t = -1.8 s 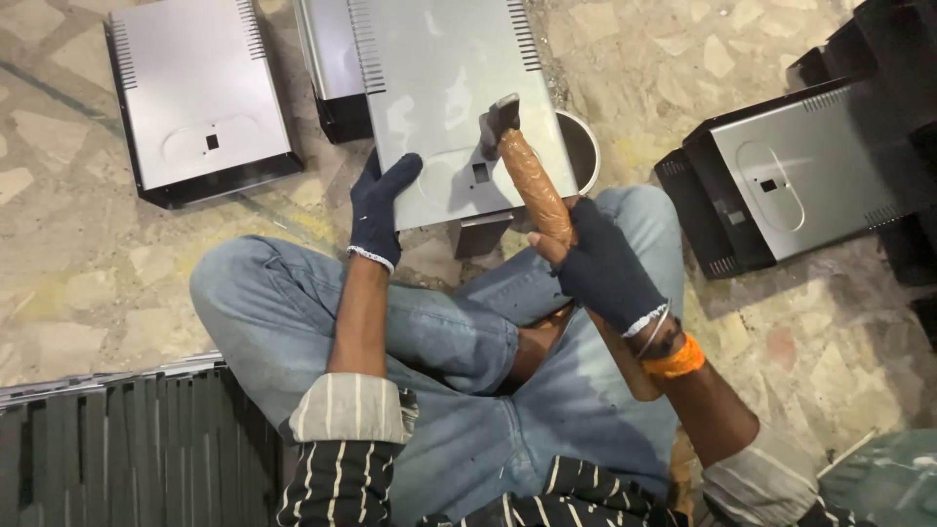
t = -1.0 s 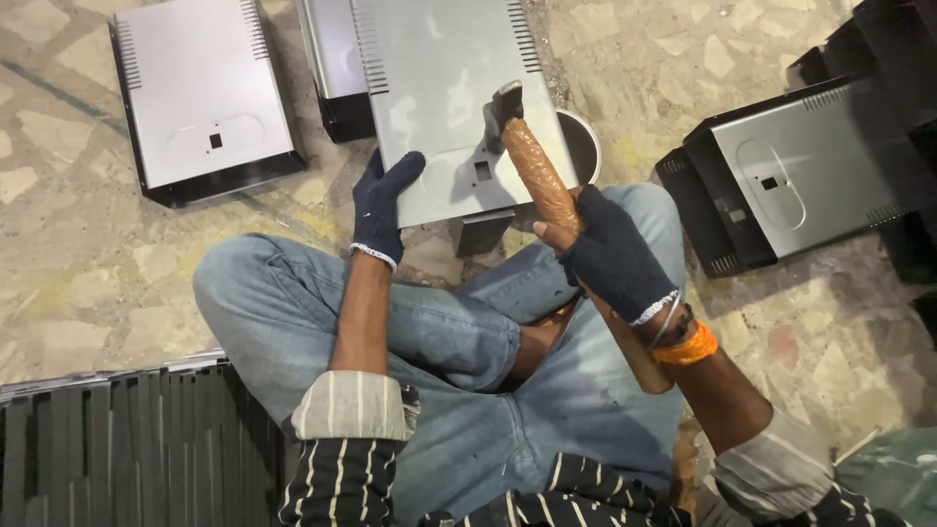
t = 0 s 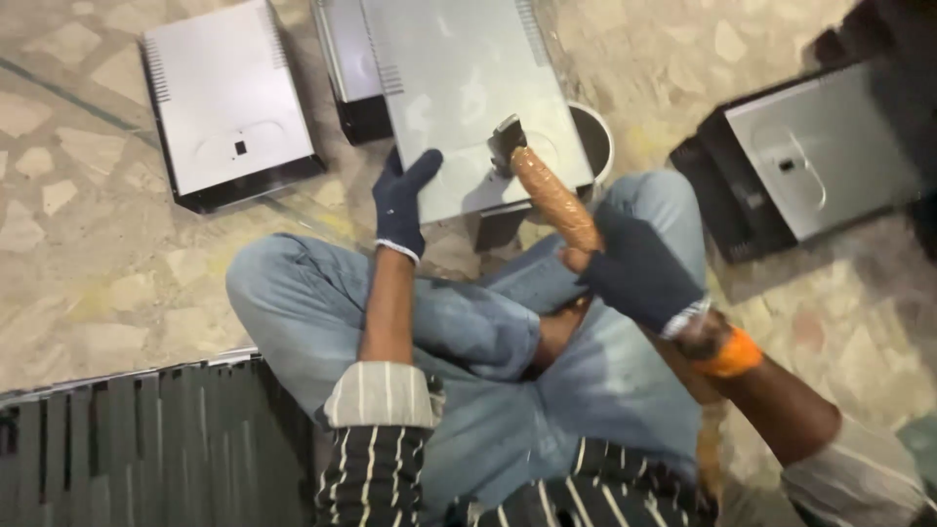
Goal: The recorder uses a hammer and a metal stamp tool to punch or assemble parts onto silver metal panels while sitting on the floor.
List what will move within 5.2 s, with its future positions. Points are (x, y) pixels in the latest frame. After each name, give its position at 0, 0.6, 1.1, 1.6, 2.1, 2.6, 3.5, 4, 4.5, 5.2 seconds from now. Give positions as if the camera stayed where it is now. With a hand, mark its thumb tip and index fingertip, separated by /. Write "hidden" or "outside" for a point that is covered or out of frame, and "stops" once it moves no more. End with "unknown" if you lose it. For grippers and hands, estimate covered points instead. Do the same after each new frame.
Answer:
wooden-handled hammer: (577, 230) (568, 224) (601, 188) (741, 133) (626, 111) (584, 91) stops
smudged silver vented metal panel: (471, 79) (469, 82) (479, 81) (478, 82) (480, 85) (425, 44) outside outside (419, 19) (419, 19)
left hand: (434, 155)/(423, 133) (439, 154)/(427, 133) (444, 155)/(431, 133) (444, 157)/(431, 133) (431, 158)/(429, 137) (378, 156)/(390, 137) (388, 23)/(398, 14) (347, 23)/(331, 3) (375, 77)/(368, 64) (463, 165)/(457, 144)
right hand: (567, 255)/(586, 240) (549, 253)/(572, 233) (581, 227)/(594, 204) (600, 189)/(624, 181) (594, 134)/(609, 116) (589, 116)/(581, 80) (479, 56)/(473, 25) (419, 12)/(428, 18) (512, 51)/(492, 54) (539, 166)/(543, 156)

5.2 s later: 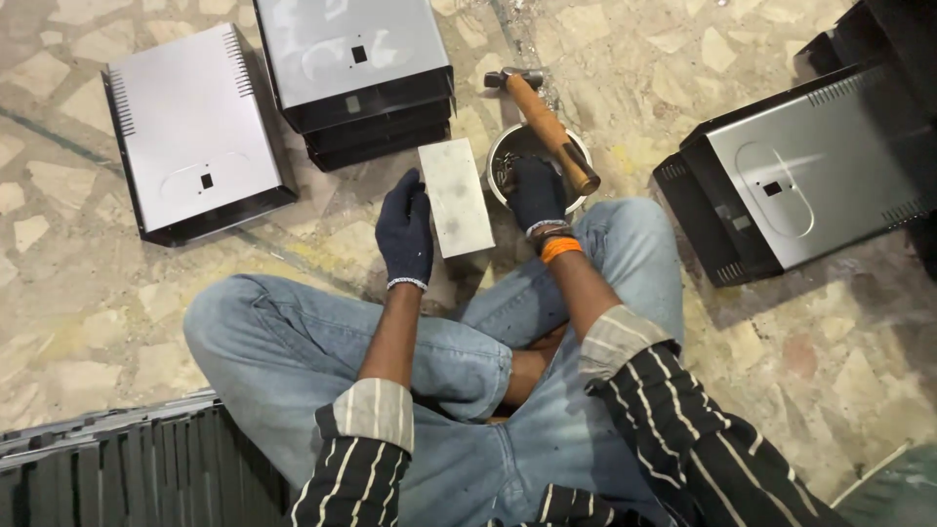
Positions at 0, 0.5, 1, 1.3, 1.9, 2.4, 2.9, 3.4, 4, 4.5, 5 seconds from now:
silver vented metal panel: (827, 167) (827, 167) (827, 167) (827, 167) (827, 167) (827, 167) (827, 167) (827, 167) (865, 170) (831, 172) (820, 58)
left hand: (421, 197)/(413, 174) (418, 196)/(407, 177) (412, 194)/(401, 177) (407, 193)/(399, 177) (414, 194)/(405, 178) (416, 193)/(407, 177) (414, 190)/(407, 176) (464, 147)/(457, 119) (734, 224)/(736, 215) (776, 224)/(773, 212) (669, 175)/(680, 137)
right hand: (510, 189)/(513, 177) (507, 166)/(505, 157) (479, 223)/(470, 211) (465, 230)/(461, 223) (469, 244)/(452, 233) (484, 198)/(483, 189) (469, 188)/(457, 158) (712, 172)/(733, 159) (774, 236)/(779, 236) (845, 280)/(845, 284) (800, 224)/(749, 207)

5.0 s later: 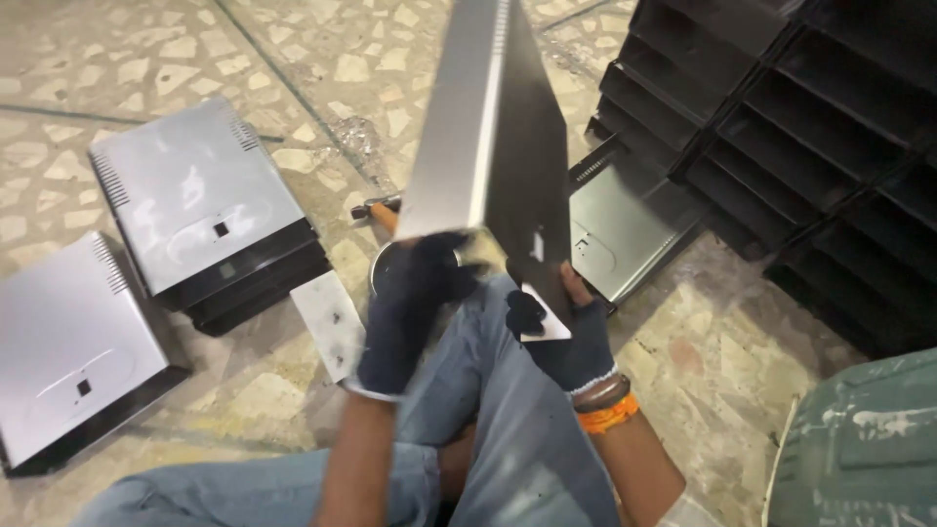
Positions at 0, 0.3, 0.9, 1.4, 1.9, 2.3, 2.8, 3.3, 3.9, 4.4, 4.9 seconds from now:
silver vented metal panel: (505, 161) (347, 168) (279, 262) (290, 272) (287, 282) (292, 315) (271, 281) (285, 279) (292, 279) stops
left hand: (448, 267)/(451, 234) (278, 262)/(284, 242) (244, 361)/(238, 332) (256, 362)/(245, 334) (253, 388)/(251, 360) (246, 414)/(254, 394) (221, 370)/(230, 357) (240, 366)/(241, 344) (254, 367)/(245, 339) stops
right hand: (574, 267)/(536, 265) (454, 220)/(440, 195) (394, 324)/(399, 277) (396, 321)/(399, 281) (408, 326)/(411, 289) (423, 328)/(426, 300) (392, 294)/(390, 280) (393, 312)/(393, 282) (391, 321)/(395, 284) stops

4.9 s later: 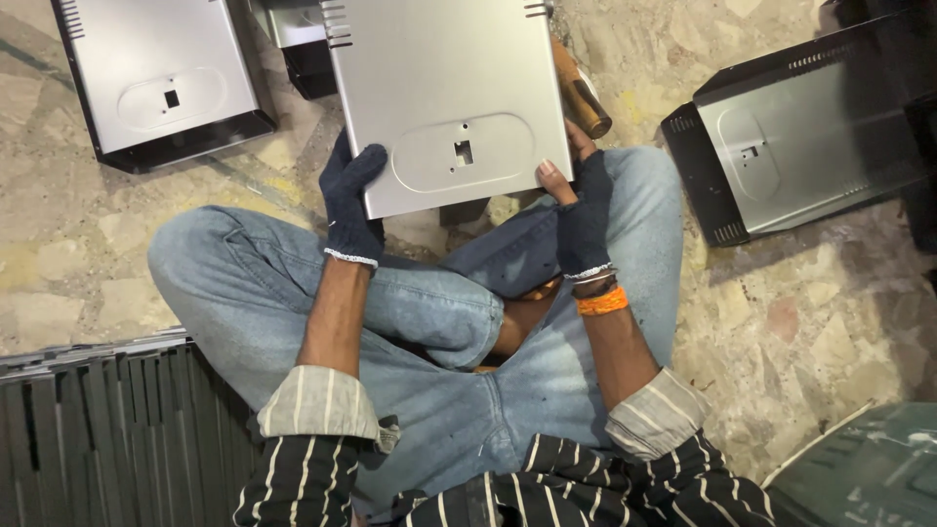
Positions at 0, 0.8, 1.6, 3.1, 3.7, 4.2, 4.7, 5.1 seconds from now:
wooden-handled hammer: (571, 76) (571, 76) (571, 76) (571, 76) (568, 73) (622, 72) (543, 182) (552, 184)
silver vented metal panel: (448, 69) (448, 68) (450, 63) (443, 59) (439, 52) stops
right hand: (544, 166)/(563, 125) (544, 165)/(563, 123) (549, 160)/(561, 125) (549, 153)/(558, 113) (563, 63)/(580, 42) (599, 125)/(616, 80) (523, 214)/(559, 191) (525, 211)/(558, 188)

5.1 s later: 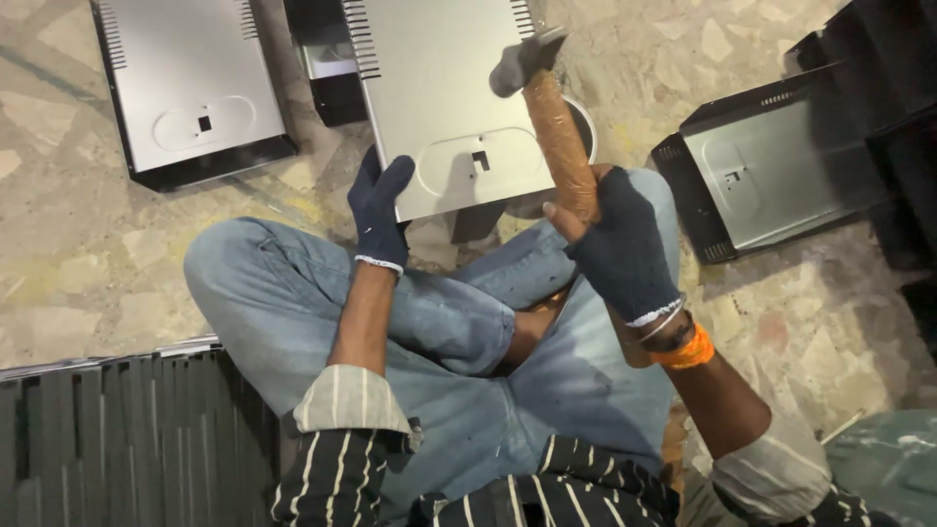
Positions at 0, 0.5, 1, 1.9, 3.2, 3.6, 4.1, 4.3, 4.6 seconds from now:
wooden-handled hammer: (575, 183) (562, 211) (566, 200) (569, 190) (595, 186) (561, 232) (572, 216) (709, 133) (718, 139)
right hand: (543, 216)/(572, 196) (540, 233)/(564, 200) (543, 222)/(572, 200) (550, 210)/(579, 183) (568, 228)/(604, 193) (554, 249)/(580, 226) (572, 225)/(601, 197) (624, 184)/(657, 163) (594, 225)/(609, 190)

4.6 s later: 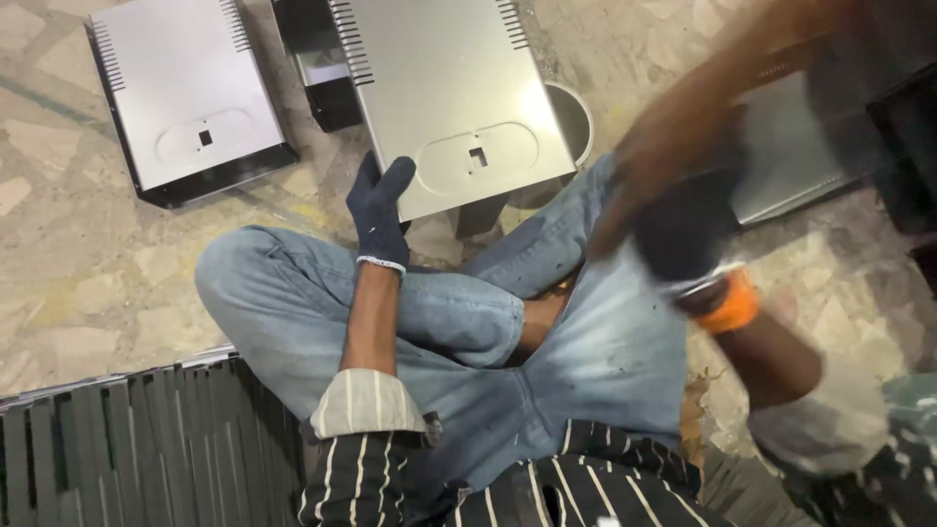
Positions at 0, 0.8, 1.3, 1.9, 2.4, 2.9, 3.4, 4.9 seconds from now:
wooden-handled hammer: (695, 110) (549, 82) (538, 69) stops
silver vented metal panel: (447, 82) (437, 69) (437, 74) (377, 0) outside (55, 71) (143, 64) (198, 69)
left hand: (403, 165)/(392, 144) (397, 166)/(386, 143) (392, 167)/(383, 139) (347, 141)/(352, 114) (123, 114)/(132, 83) (108, 131)/(127, 124) (162, 113)/(127, 133) (421, 155)/(421, 150)
right hand: (581, 207)/(593, 171) (542, 74)/(546, 61) (545, 131)/(534, 120) (549, 61)/(531, 51) outside (40, 136)/(39, 96) (513, 92)/(511, 84) (493, 179)/(489, 162)

